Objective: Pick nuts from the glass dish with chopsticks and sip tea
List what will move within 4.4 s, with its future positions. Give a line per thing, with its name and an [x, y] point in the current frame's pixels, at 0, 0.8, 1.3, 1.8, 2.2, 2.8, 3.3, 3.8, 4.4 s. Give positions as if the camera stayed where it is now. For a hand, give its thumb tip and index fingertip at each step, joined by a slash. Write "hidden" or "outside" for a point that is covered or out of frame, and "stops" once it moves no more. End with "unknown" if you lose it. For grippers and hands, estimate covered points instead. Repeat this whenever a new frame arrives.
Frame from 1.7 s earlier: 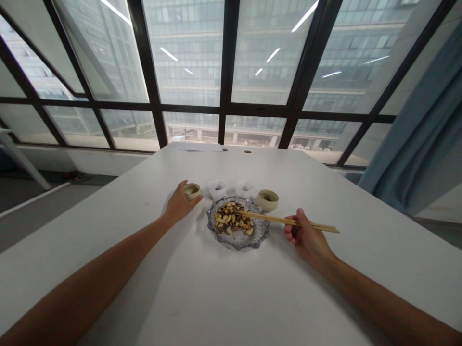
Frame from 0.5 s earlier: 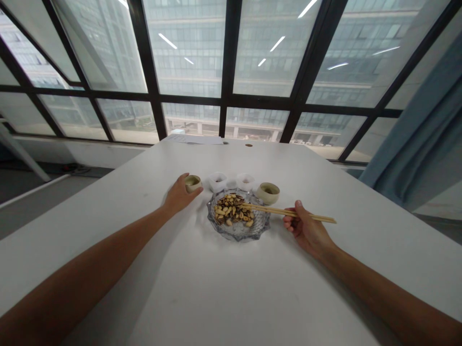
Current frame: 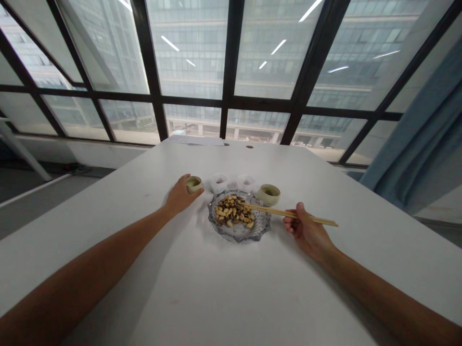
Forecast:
pair of wooden chopsticks: [290, 214] [291, 214] [291, 213] [287, 187] [263, 183] [272, 202] [270, 205] [269, 221] [266, 234]
left hand: [201, 189]/[190, 175] [202, 192]/[193, 174] [210, 188]/[202, 170] [221, 189]/[225, 168] [224, 190]/[222, 169] [201, 186]/[195, 173] [200, 187]/[190, 174] stops
right hand: [295, 199]/[287, 212] [297, 198]/[289, 212] [299, 201]/[288, 211] [292, 179]/[283, 188] [256, 176]/[253, 186] [263, 201]/[263, 207] [260, 198]/[267, 214] [252, 214]/[258, 220] [249, 228]/[257, 228]

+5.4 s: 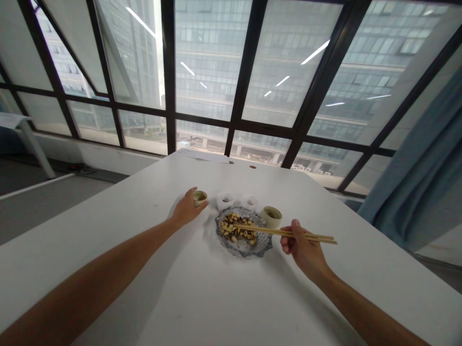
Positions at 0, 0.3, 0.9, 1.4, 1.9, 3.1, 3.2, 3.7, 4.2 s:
pair of wooden chopsticks: [284, 233] [276, 246] [287, 241] [286, 260] [279, 271] [288, 239] [289, 237] [289, 236] [285, 245]
right hand: [294, 220]/[282, 231] [284, 231]/[273, 243] [294, 231]/[280, 239] [279, 253]/[273, 263] [270, 280]/[265, 269] [294, 226]/[281, 236] [295, 223]/[283, 234] [300, 226]/[288, 236] [280, 237]/[275, 247]

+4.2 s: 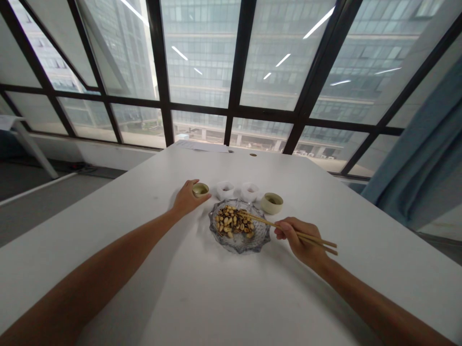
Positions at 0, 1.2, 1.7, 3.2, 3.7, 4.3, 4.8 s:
pair of wooden chopsticks: [286, 230] [280, 204] [287, 223] [284, 217] [285, 218] [278, 216] [277, 218]
left hand: [209, 194]/[199, 181] [222, 196]/[226, 177] [215, 197]/[212, 182] [207, 197]/[199, 180] [207, 198]/[196, 185] [206, 202]/[201, 183] [207, 202]/[200, 183]
right hand: [281, 222]/[276, 232] [278, 196]/[270, 204] [283, 205]/[277, 224] [293, 204]/[284, 215] [291, 207]/[282, 216] [284, 205]/[278, 215] [286, 205]/[278, 215]

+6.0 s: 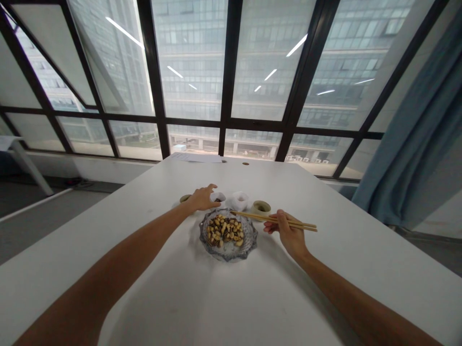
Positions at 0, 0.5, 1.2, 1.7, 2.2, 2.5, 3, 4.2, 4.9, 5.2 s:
pair of wooden chopsticks: [274, 219] [267, 203] [259, 222] [246, 196] [273, 211] [273, 213] [271, 225] [272, 218] [272, 215] [264, 231]
left hand: [220, 205]/[218, 189] [219, 207]/[219, 188] [219, 207]/[218, 189] [218, 206]/[218, 189] [213, 198]/[210, 190] [197, 198]/[191, 187] [200, 206]/[187, 194] stops
right hand: [278, 210]/[270, 218] [274, 194]/[264, 203] [245, 219]/[257, 231] [239, 192]/[242, 201] [263, 198]/[263, 216] [264, 199]/[263, 214] [284, 213]/[272, 223] [279, 207]/[270, 215] [267, 199]/[261, 214] [259, 217]/[256, 232]

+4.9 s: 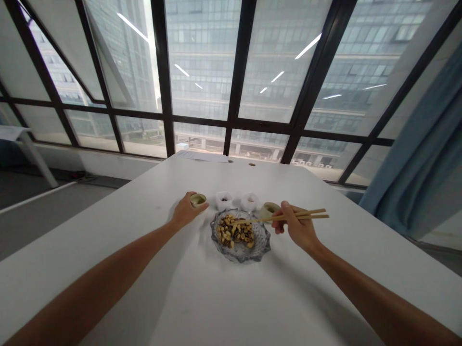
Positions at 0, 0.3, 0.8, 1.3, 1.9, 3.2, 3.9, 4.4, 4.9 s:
pair of wooden chopsticks: [287, 217] [278, 233] [281, 234] [286, 229] [279, 248] [291, 227] [293, 212] [302, 226] [297, 244]
right hand: [284, 200]/[275, 216] [274, 219]/[269, 233] [273, 223]/[277, 237] [276, 219]/[278, 232] [265, 247]/[266, 250] [273, 221]/[280, 229] [286, 202]/[291, 211] [281, 218]/[290, 229] [277, 237]/[285, 247]

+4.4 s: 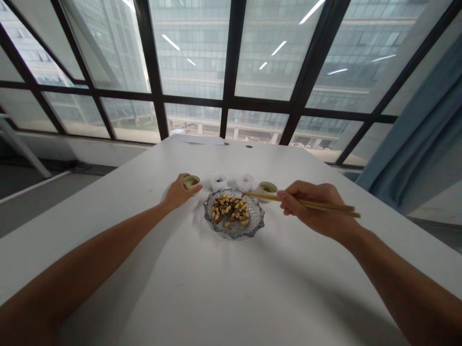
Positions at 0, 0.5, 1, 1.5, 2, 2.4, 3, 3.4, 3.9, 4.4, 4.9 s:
pair of wooden chopsticks: [296, 201] [290, 218] [297, 195] [290, 201] [291, 201] [280, 191] [279, 201] [287, 193] [280, 203] [279, 195] [274, 203]
left hand: [201, 186]/[190, 177] [201, 186]/[191, 177] [201, 191]/[193, 174] [198, 185]/[187, 177] [220, 183]/[217, 168] [219, 186]/[224, 168] [222, 185]/[220, 168] [204, 185]/[201, 173] [199, 185]/[188, 172] [201, 190]/[191, 175] [202, 194]/[197, 176]
right hand: [275, 193]/[284, 205] [270, 212]/[278, 222] [280, 184]/[286, 199] [272, 195]/[278, 205] [276, 193]/[282, 205] [275, 180]/[275, 192] [267, 187]/[272, 207] [276, 181]/[274, 197] [265, 197]/[269, 208] [285, 180]/[278, 195] [285, 188]/[277, 202]

